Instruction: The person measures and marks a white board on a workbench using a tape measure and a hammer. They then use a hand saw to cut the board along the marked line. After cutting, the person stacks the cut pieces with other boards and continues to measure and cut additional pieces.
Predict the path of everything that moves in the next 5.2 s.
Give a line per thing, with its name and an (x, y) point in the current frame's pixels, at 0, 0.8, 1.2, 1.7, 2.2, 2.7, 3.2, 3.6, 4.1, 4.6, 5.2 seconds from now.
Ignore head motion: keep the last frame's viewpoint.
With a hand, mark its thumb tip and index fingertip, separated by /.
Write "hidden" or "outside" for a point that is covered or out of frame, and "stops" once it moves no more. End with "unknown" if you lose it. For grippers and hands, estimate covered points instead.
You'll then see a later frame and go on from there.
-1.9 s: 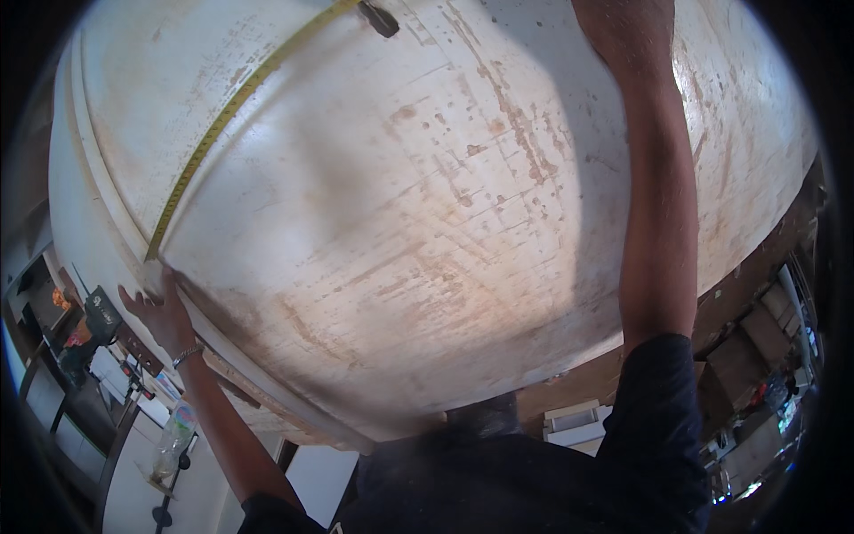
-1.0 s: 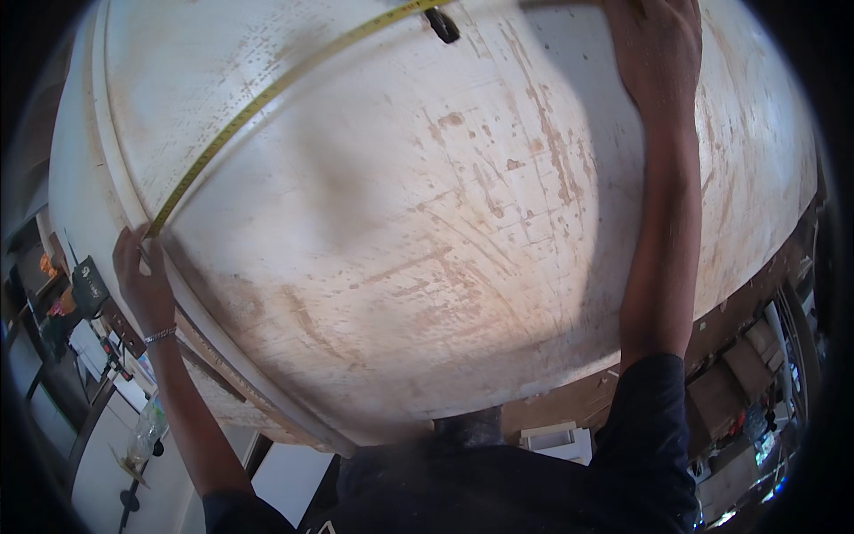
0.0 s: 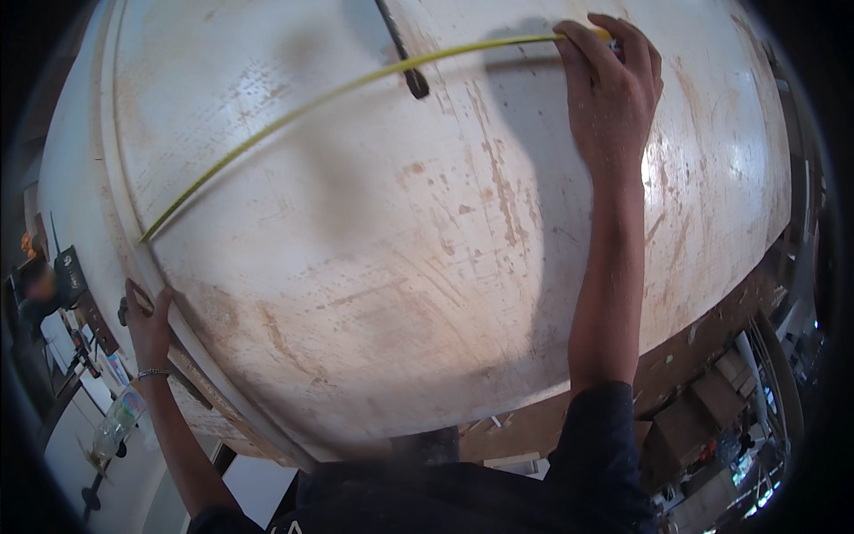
yellow tape measure: (600, 37) (342, 78) (338, 79) (343, 79) (346, 79) (646, 133) (383, 455) (115, 257) (108, 248) stops
wooden-handled hammer: (180, 378) (180, 378) (180, 378) (180, 378) (180, 378) (180, 378) (180, 378) (180, 378) (154, 354) (110, 226) (110, 163)
left hand: (164, 290)/(125, 280) (160, 289)/(126, 281) (160, 289)/(128, 282) (161, 288)/(130, 281) (164, 284)/(132, 280) (176, 275)/(140, 277) (182, 259)/(144, 262) (200, 242)/(174, 232) (186, 262)/(147, 259) stops
right hand: (565, 45)/(564, 27) (572, 38)/(574, 26) (574, 39)/(576, 27) (575, 40)/(574, 28) (574, 40)/(572, 27) (649, 143)/(649, 135) (319, 456)/(345, 407) (108, 286)/(102, 266) (145, 349)/(137, 322) (93, 250)/(104, 221) (96, 194)/(122, 189)

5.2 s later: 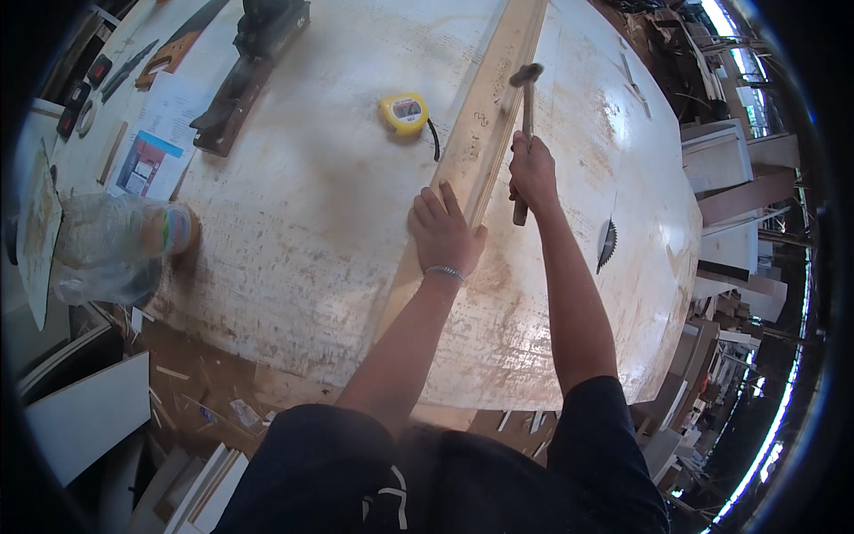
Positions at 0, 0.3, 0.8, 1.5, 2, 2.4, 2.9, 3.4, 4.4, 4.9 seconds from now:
wooden-handled hammer: (526, 138) (526, 138) (521, 172) (462, 325) (358, 267) stops
large white board: hidden hidden hidden hidden hidden (135, 316) (146, 266) (133, 324) (461, 501) (512, 455)
left hand: (479, 228)/(439, 184) (481, 229)/(442, 185) (472, 222)/(437, 183) (426, 226)/(420, 193) (290, 342)/(284, 321) (182, 463)/(186, 458) (252, 464)/(255, 463) (185, 457)/(188, 451) (347, 485)/(354, 467) (417, 483)/(423, 476)
right hand: (516, 135)/(515, 156) (514, 139)/(516, 160) (514, 179)/(508, 195) (443, 355)/(451, 357) (365, 328)/(377, 309) (194, 362)/(184, 348) (199, 261)/(198, 238) (186, 319)/(188, 306) (550, 444)/(543, 441) (593, 370)/(586, 370)

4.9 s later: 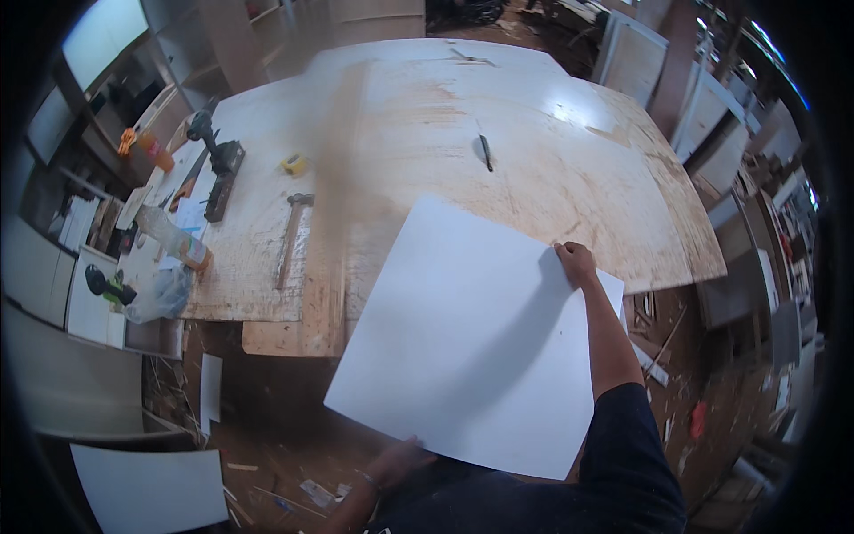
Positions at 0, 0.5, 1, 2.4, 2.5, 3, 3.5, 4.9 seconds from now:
large white board: (474, 340) (479, 297) (430, 313) (479, 293) (471, 293) (480, 252) (472, 222) (473, 187)
left hand: (418, 445)/(432, 442) (424, 420)/(442, 411) (396, 395)/(413, 394) (466, 391)/(470, 397) (458, 386)/(458, 398) (460, 343)/(472, 360) (447, 313)/(455, 335) (460, 281)/(445, 279)
right hand: (557, 245)/(562, 256) (477, 212)/(476, 206) (651, 298)/(649, 297) (558, 304)/(559, 277) (553, 294)/(555, 269) (544, 259)/(546, 239) (538, 232)/(539, 218) (552, 273)/(551, 252)

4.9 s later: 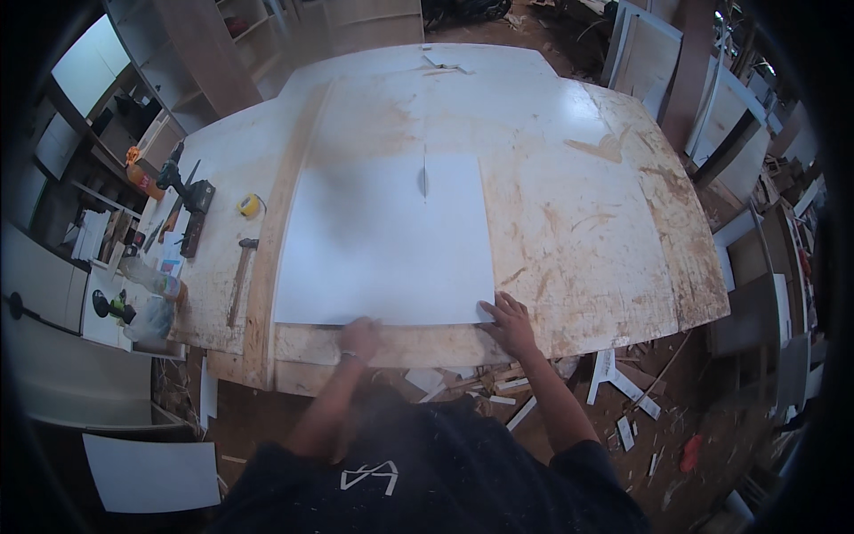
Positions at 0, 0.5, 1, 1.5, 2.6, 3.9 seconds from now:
large white board: (384, 240) (388, 236) (390, 205) (388, 185) (391, 163) (371, 155)
left hand: (386, 328)/(376, 323) (360, 326)/(354, 291) (360, 289)/(354, 256) (362, 263)/(357, 233) unknown
right hand: (483, 327)/(485, 303) (481, 322)/(486, 299) (475, 282)/(480, 261) (472, 256)/(476, 235) (470, 226)/(473, 207) (475, 204)/(475, 188)

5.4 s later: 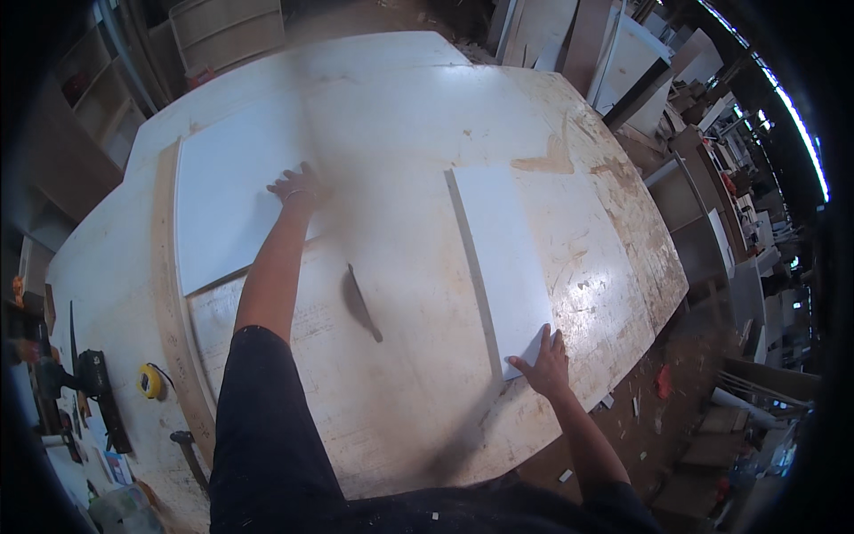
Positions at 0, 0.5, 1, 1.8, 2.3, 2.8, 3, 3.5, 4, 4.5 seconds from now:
large white board: (243, 194) (144, 169) hidden outside outside outside outside outside stops
narrow white board strip: (504, 267) (500, 267) (513, 269) (522, 314) stops
left hand: (326, 190)/(297, 159) (120, 147)/(113, 146) unknown
right hand: (509, 359)/(551, 325) (505, 357)/(547, 326) (527, 352)/(561, 311) outside outside outside outside outside outside outside

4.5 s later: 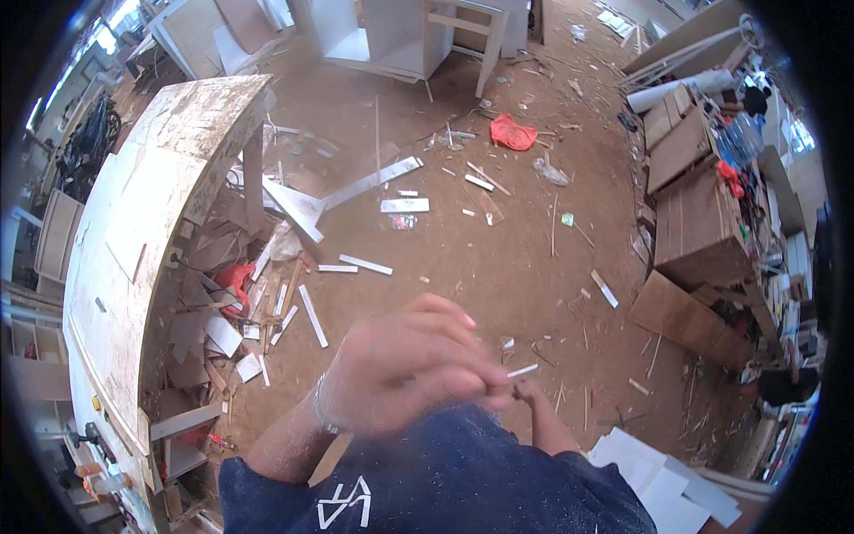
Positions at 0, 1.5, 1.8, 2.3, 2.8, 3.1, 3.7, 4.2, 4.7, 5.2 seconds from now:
yellow tape measure: (97, 405) (97, 405) (97, 405) (97, 405) (97, 405) (100, 400) (112, 387) (129, 300) (178, 213) (179, 214)
narrow white board strip: (127, 256) (127, 256) (128, 238) (135, 246) (140, 242) stops
left hand: (483, 366)/(500, 371) (165, 229)/(144, 255) (153, 239)/(135, 266) (160, 267)/(144, 286) (103, 404)/(100, 411) (104, 399)/(96, 408) (111, 387)/(115, 384) (125, 326)/(128, 320) (154, 289)/(147, 289) (152, 289)/(147, 290)
right hand: (513, 384)/(513, 383) (388, 118)/(389, 122) (373, 176)/(380, 180) (306, 197)/(308, 201) (268, 294)/(273, 295) (257, 358)/(263, 357) (109, 391)/(109, 376) (130, 308)/(135, 296) (181, 217)/(181, 213) (183, 220)/(178, 216)

